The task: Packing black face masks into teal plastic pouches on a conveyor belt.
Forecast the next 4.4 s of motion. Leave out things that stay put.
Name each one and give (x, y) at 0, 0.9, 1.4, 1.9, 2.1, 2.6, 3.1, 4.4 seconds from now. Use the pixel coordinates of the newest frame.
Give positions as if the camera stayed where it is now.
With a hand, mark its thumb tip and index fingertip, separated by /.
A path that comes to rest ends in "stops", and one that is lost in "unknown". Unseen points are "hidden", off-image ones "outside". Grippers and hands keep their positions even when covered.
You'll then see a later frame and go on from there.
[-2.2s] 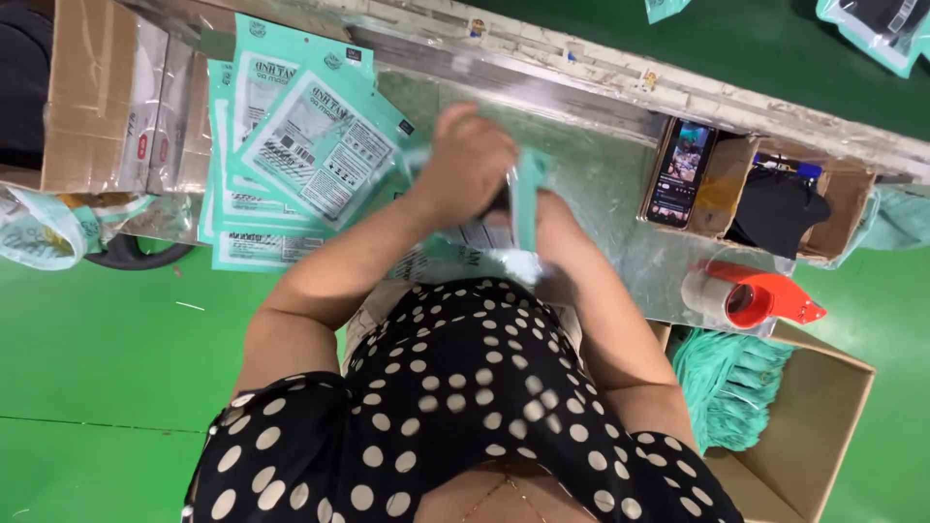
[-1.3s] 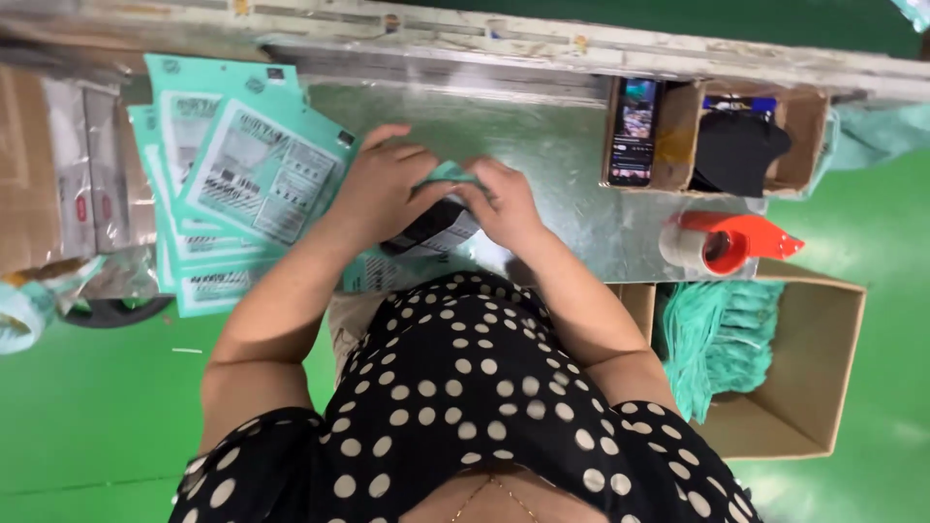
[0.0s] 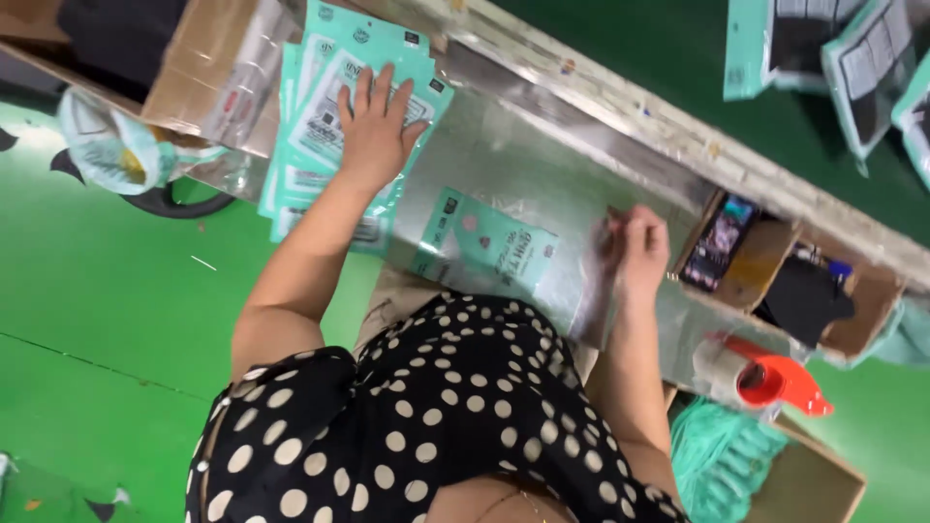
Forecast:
teal plastic pouch: (366, 116) (366, 116) (366, 116) (366, 116) (366, 116) (366, 116) (365, 110) (514, 179)
stack of black face masks: hidden hidden (588, 210) (603, 215) (588, 211) (646, 215) (622, 204) (582, 237)
right hand: (640, 223)/(634, 216) (589, 225)/(594, 220) (581, 234)/(623, 201) (570, 236)/(585, 214) (574, 234)/(584, 215) (651, 247)/(711, 205) (644, 242)/(698, 207) (544, 241)/(551, 236)

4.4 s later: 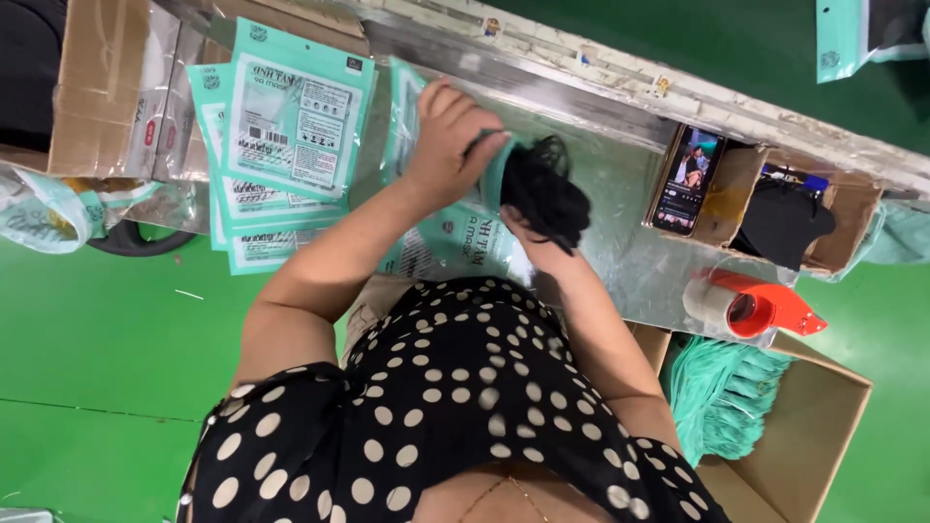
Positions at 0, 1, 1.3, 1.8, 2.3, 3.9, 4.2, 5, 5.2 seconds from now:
teal plastic pouch: (443, 145) (480, 217) (491, 215) (485, 220) (568, 179) (791, 4) stops
stack of black face masks: (545, 192) (472, 226) (486, 224) (480, 227) (505, 191) (812, 25) stops
stack of black face masks: hidden hidden hidden hidden hidden hidden (574, 154) (673, 164) (618, 193)
left hand: (501, 137)/(495, 125) (511, 189)/(503, 175) (513, 190)/(508, 180) (509, 188)/(497, 178) (486, 161)/(478, 154) unknown
right hand: (507, 202)/(514, 195) (521, 201)/(530, 177) (516, 197)/(518, 180) (517, 192)/(520, 183) (529, 202)/(534, 200) (575, 184)/(605, 164) (559, 175)/(584, 140) (611, 193)/(662, 133) (614, 165)/(684, 88)

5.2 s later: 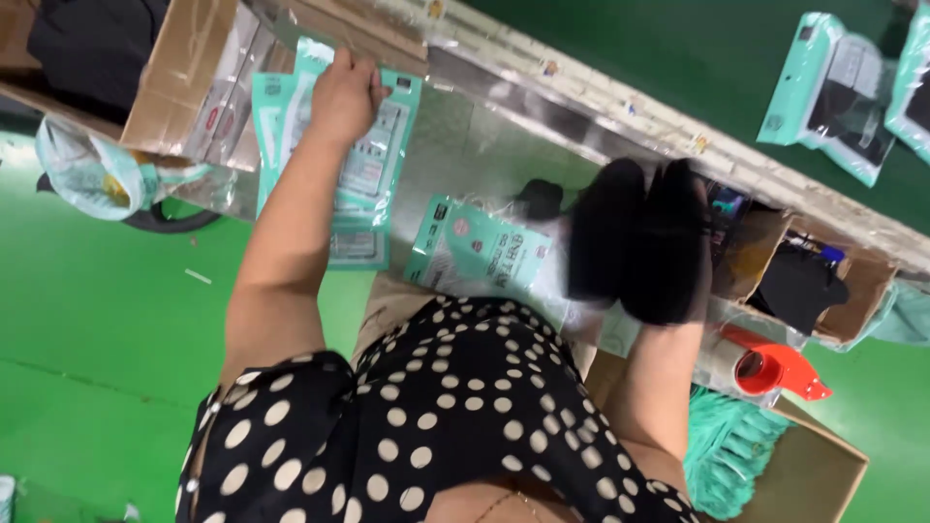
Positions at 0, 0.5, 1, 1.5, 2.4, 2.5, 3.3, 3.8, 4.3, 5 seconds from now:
teal plastic pouch: (356, 128) (445, 127) (528, 163) (495, 210) (528, 234) (531, 231) (526, 212) (807, 49) stops
teal plastic pouch: hidden (327, 150) (327, 150) (327, 150) (327, 150) (327, 150) (327, 150) (332, 143) (354, 120) (307, 115)
stack of black face masks: (639, 240) (583, 220) (590, 215) (541, 221) (522, 241) (521, 238) (508, 216) (815, 71) stops
left hand: (385, 85)/(372, 72) (489, 159)/(487, 144) (528, 232)/(540, 225) (553, 188)/(545, 190) (551, 217)/(548, 206) (551, 216)/(545, 206) (530, 189)/(526, 173) (355, 186)/(321, 140) (339, 151)/(313, 103) (314, 390)/(313, 376)
right hand: (642, 213)/(721, 152) (574, 241)/(596, 216) (549, 233)/(552, 222) (530, 250)/(525, 234) (552, 222)/(554, 208) (555, 225)/(558, 203) (565, 225)/(574, 222) (584, 220)/(595, 206) (570, 218)/(577, 210) (610, 128)/(618, 113)

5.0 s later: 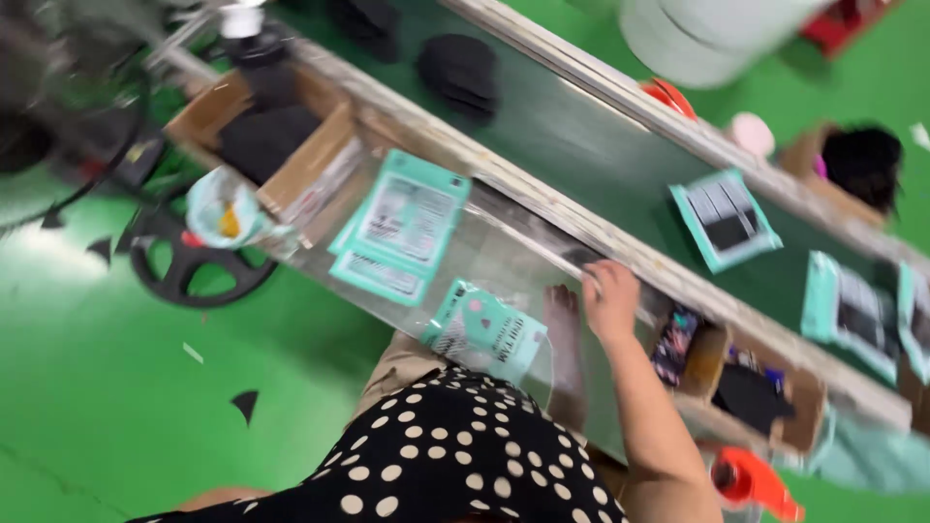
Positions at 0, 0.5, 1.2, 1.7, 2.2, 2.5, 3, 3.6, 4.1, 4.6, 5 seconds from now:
teal plastic pouch: (411, 214) (411, 214) (411, 214) (411, 214) (411, 214) (411, 214) (411, 214) (411, 214) (411, 214) (411, 214) (396, 247)
stack of black face masks: (459, 76) (459, 76) (459, 76) (459, 76) (459, 76) (459, 76) (441, 122) (527, 268) (525, 345) (517, 342) (519, 333)
right hand: (583, 279)/(588, 269) (551, 250)/(570, 212) (553, 261)/(575, 229) (560, 272)/(584, 240) (568, 281)/(591, 252) (560, 278)/(582, 249) (560, 278)/(583, 247) (529, 317)/(570, 269) (519, 353)/(544, 325) (513, 366)/(516, 337) (507, 349)/(504, 327)

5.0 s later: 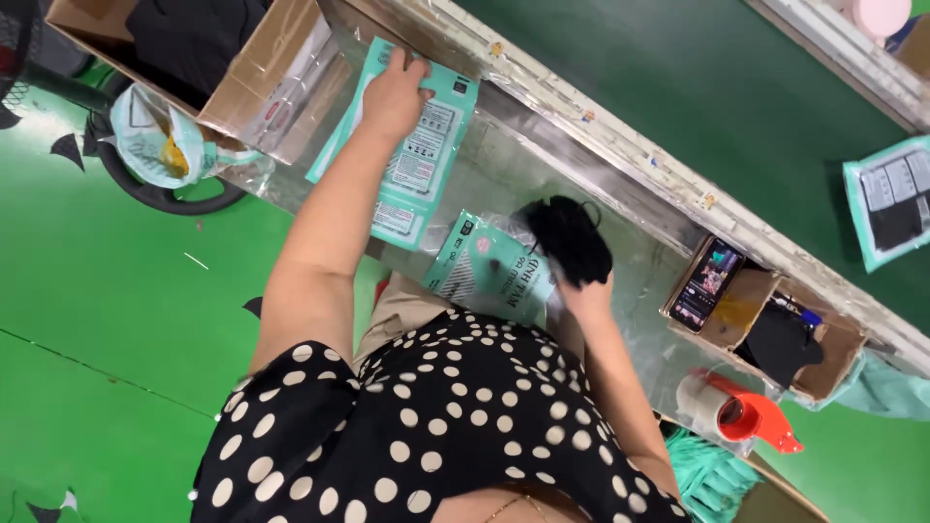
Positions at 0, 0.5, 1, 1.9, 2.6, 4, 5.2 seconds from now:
teal plastic pouch: (414, 128) (417, 129) (489, 171) (525, 223) (514, 265) outside outside
stack of black face masks: (568, 240) (540, 256) (588, 221) (563, 222) (509, 274) outside outside
stack of black face masks: hidden hidden hidden hidden outside outside (562, 226)
left hand: (428, 96)/(424, 76) (429, 92)/(422, 83) (504, 199)/(514, 189) (516, 182)/(518, 182) (542, 239)/(535, 226) outside (465, 129)/(473, 123)
right hand: (550, 257)/(550, 232) (547, 255)/(554, 228) (548, 253)/(558, 224) (545, 248)/(547, 234) (545, 250)/(563, 221) (595, 250)/(610, 234) (562, 237)/(571, 211)

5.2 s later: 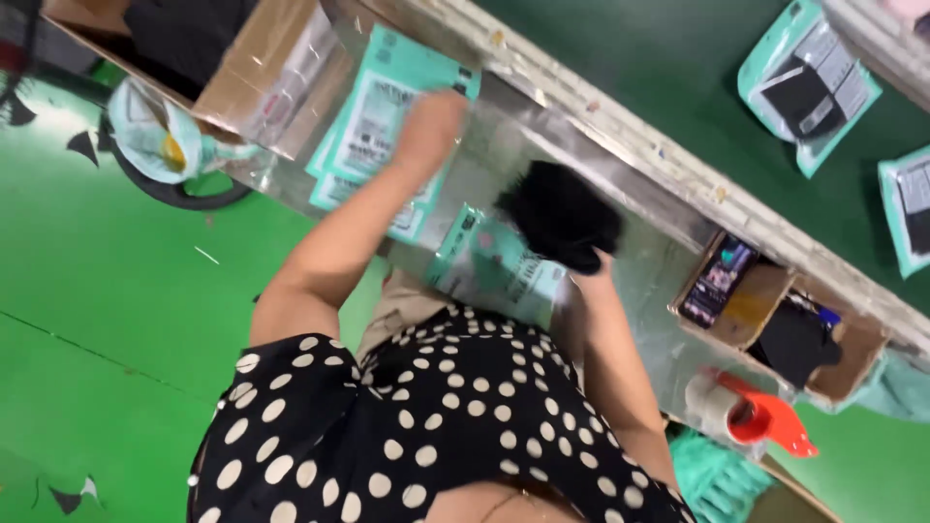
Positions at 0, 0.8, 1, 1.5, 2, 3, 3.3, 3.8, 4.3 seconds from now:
teal plastic pouch: (400, 109) (509, 160) (527, 182) (509, 237) (521, 190) (512, 239) (513, 217) (734, 102) (734, 102)
stack of black face masks: (562, 215) (592, 202) (584, 209) (508, 244) (521, 188) (511, 247) (505, 223) (761, 92) (761, 92)
stack of black face masks: hidden hidden hidden hidden outside outside outside outside (646, 219)
left hand: (462, 115)/(470, 109) (499, 210)/(517, 207) (531, 220)/(547, 193) (554, 199)/(552, 194) (530, 175)/(529, 163) (525, 220)/(525, 206) (517, 191)/(515, 184) outside (541, 227)/(572, 178)
right hand: (563, 226)/(573, 200) (557, 220)/(567, 199) (546, 230)/(550, 210) (522, 251)/(525, 246) (549, 238)/(552, 230) (552, 225)/(557, 223) (556, 221)/(562, 217) (605, 216)/(601, 205) (572, 225)/(609, 189)

